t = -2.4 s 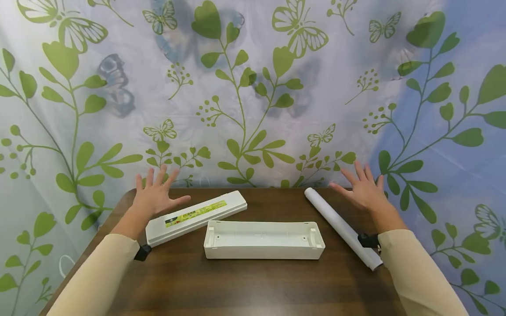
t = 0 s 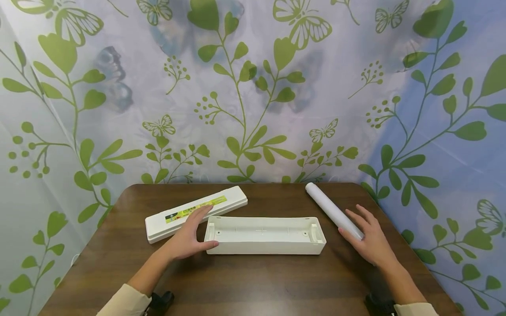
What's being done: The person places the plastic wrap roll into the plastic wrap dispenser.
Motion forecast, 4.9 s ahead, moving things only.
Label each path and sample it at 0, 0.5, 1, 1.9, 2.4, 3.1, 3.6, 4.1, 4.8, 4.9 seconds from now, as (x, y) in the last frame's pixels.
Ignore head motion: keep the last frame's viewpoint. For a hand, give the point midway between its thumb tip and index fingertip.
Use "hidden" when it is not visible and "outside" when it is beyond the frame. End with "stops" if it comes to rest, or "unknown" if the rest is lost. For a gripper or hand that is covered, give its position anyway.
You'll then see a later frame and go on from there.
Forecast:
left hand: (219, 225) (219, 227) (219, 228) (224, 240) (224, 241) (222, 238) (221, 239) stops
right hand: (348, 222) (352, 223) (353, 223) (357, 229) (355, 229) (352, 229) (352, 228) (353, 227) (352, 224) (351, 223)

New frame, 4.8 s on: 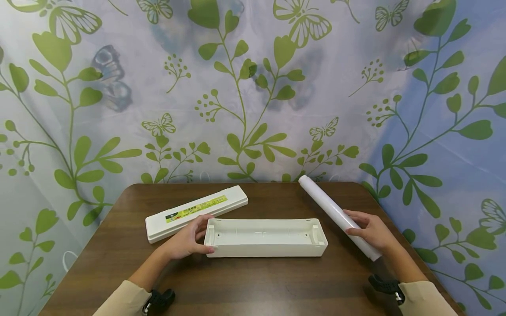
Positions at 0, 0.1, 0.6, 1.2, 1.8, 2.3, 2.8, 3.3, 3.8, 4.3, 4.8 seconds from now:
white plastic wrap roll: (338, 216) (337, 215) (335, 213) (329, 213) (313, 210) (298, 211) (289, 212) (282, 215) (276, 218) (271, 224) (268, 229)
right hand: (349, 222) (348, 221) (347, 218) (340, 218) (327, 217) (315, 218) (307, 219) (303, 222) (297, 223) (293, 226) (290, 230)

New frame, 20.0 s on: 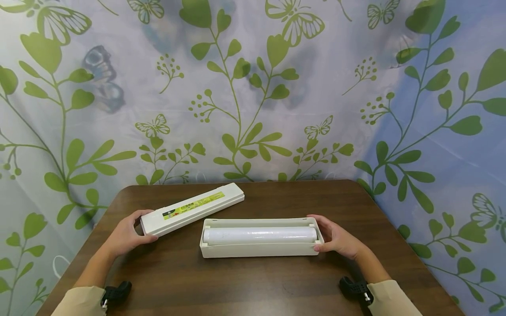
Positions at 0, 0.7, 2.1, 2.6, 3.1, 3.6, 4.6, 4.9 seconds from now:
white dispenser lid with green label: (193, 209) (195, 205) (204, 199) (212, 199) (220, 200) (225, 203) (237, 208) (239, 209)
left hand: (158, 225) (160, 221) (165, 217) (171, 216) (177, 216) (182, 216) (192, 218) (195, 218)
right hand: (314, 233) (314, 233) (316, 229) (312, 215) (304, 206) (294, 197) (290, 199) (289, 201)

